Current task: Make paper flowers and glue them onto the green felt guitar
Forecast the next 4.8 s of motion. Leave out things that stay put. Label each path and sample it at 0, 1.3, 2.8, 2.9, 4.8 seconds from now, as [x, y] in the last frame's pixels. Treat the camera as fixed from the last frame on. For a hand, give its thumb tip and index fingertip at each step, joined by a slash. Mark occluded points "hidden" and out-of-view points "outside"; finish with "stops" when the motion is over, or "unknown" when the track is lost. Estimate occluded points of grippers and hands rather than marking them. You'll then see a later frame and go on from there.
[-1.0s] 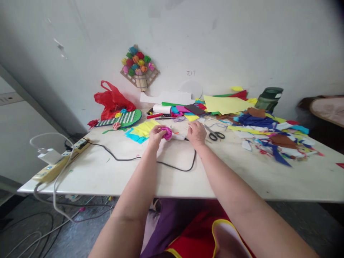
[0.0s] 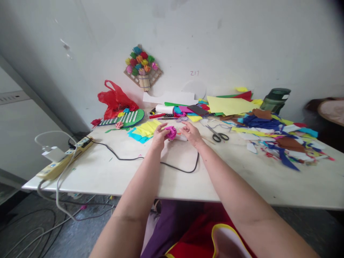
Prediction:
pink paper flower: [171, 133] hidden [202, 131] stops
white hot glue gun: [180, 137] [180, 137] [178, 122] [179, 119] [179, 106]
left hand: [171, 130]/[167, 124] [166, 125]/[163, 125] [159, 129]/[157, 127] [167, 130]/[167, 127] [183, 121]/[184, 125]

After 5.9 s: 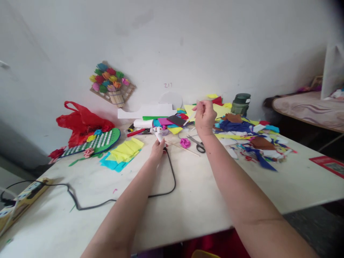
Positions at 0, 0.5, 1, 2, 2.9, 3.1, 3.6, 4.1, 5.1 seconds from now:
white hot glue gun: [159, 133] [151, 139] [154, 139] [159, 140] [161, 140] [161, 140] [162, 139] [161, 140] [157, 140]
long translucent glue stick: [197, 107] [178, 128] [181, 136] [180, 129] [182, 130] [184, 131] [189, 131] [195, 131] [166, 157]
left hand: [165, 138]/[165, 142] [158, 144]/[159, 148] [161, 146]/[161, 150] [164, 148]/[159, 154] [165, 148]/[160, 154] [166, 148]/[160, 154] [166, 148]/[161, 154] [165, 148]/[160, 154] [162, 149]/[157, 155]
right hand: [200, 102]/[197, 105] [173, 140]/[176, 145] [173, 134]/[175, 137] [169, 142]/[167, 137] [172, 138]/[171, 138] [174, 136]/[173, 137] [176, 133]/[175, 135] [183, 130]/[182, 131] [163, 166]/[161, 167]

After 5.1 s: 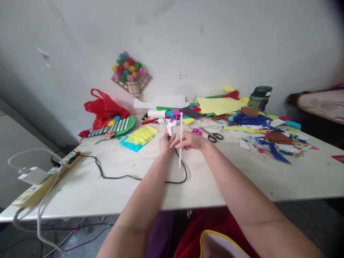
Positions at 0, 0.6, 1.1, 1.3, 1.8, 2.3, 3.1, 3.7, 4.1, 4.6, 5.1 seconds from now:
white hot glue gun: [170, 127] [168, 127] [169, 127] [169, 127] [169, 127] [169, 126] [169, 126] [171, 127] [176, 128] [180, 128] [177, 130]
long translucent glue stick: [181, 140] [199, 121] [200, 123] [200, 123] [199, 123] [199, 122] [199, 123] [198, 122] [202, 123] [208, 123] [196, 119]
left hand: [175, 136]/[170, 140] [173, 132]/[171, 138] [175, 133]/[172, 139] [175, 133]/[172, 139] [176, 134]/[171, 140] [175, 133]/[170, 139] [176, 134]/[171, 138] [177, 134]/[171, 139] [180, 138]/[177, 140] [175, 135]/[176, 139] [172, 129]/[168, 125]
right hand: [178, 147]/[175, 148] [189, 119]/[190, 122] [188, 119]/[188, 122] [188, 118]/[189, 122] [188, 118]/[189, 122] [188, 117]/[187, 124] [187, 119]/[186, 125] [184, 121]/[182, 123] [173, 134]/[175, 136] [177, 132]/[179, 134] [175, 136]/[179, 139]

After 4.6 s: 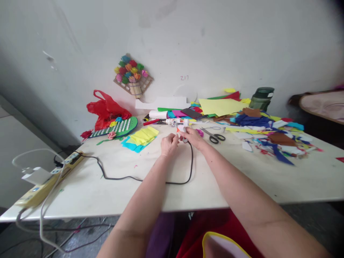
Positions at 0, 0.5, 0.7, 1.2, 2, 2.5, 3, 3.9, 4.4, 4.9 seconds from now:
white hot glue gun: [182, 128] [178, 130] [178, 131] [177, 132] [177, 133] [179, 130] [177, 133] [179, 129] [178, 131] [176, 133]
long translucent glue stick: [210, 124] [198, 120] [194, 121] [194, 120] [193, 121] [197, 120] [193, 121] [197, 119] [196, 120] [204, 119]
left hand: [176, 136]/[178, 140] [174, 130]/[170, 126] [172, 129]/[170, 128] [171, 128]/[169, 127] [168, 129]/[167, 132] [167, 129]/[167, 132] [169, 129]/[167, 132] [172, 130]/[171, 133] [172, 129]/[170, 128] [159, 126]/[162, 130]
right hand: [179, 133]/[180, 134] [177, 137]/[181, 139] [176, 138]/[179, 141] [176, 139]/[179, 141] [176, 141]/[178, 142] [178, 138]/[180, 139] [176, 141]/[178, 142] [177, 135]/[181, 139] [177, 139]/[179, 141] [180, 141]/[181, 141]

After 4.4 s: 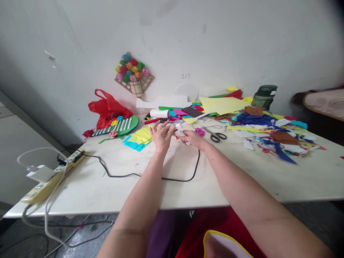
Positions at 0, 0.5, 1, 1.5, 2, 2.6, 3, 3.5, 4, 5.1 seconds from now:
white hot glue gun: [179, 130] [177, 132] [180, 128] [181, 127] [178, 130] [178, 129] [182, 127] [184, 125] [182, 126] [182, 128]
long translucent glue stick: [197, 118] [205, 118] [203, 117] [205, 117] [203, 133] [205, 128] [214, 118] [216, 117] [213, 118] [200, 118]
left hand: [173, 128]/[171, 127] [160, 125]/[163, 129] [155, 125]/[156, 130] [172, 129]/[171, 130] [173, 132]/[174, 133] [165, 132]/[168, 132] [163, 127]/[165, 130] [167, 129]/[168, 132] [169, 131]/[171, 131] [165, 130]/[166, 132]
right hand: [178, 138]/[180, 140] [181, 139]/[182, 140] [181, 135]/[185, 138] [181, 134]/[184, 136] [180, 135]/[182, 133] [180, 135]/[181, 134] [182, 133]/[184, 134] [184, 130]/[185, 132] [182, 133]/[185, 135] [185, 135]/[189, 138]

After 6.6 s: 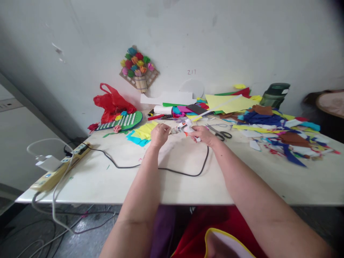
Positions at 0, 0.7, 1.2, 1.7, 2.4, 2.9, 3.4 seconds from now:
white hot glue gun: [185, 127] [185, 127] [187, 126] [183, 129] [175, 129] stops
long translucent glue stick: [201, 116] [200, 117] [203, 115] [183, 139] [167, 142] [164, 139] hidden
left hand: [168, 129]/[170, 131] [168, 130]/[169, 132] [164, 123]/[163, 126] [153, 120]/[152, 122] [155, 120]/[154, 121] [165, 122]/[164, 124] [169, 122]/[167, 125]
right hand: [189, 134]/[192, 136] [189, 135]/[193, 136] [190, 133]/[192, 134] [188, 134]/[185, 127] [181, 135]/[175, 129] [180, 126]/[179, 128] [177, 128]/[179, 127]

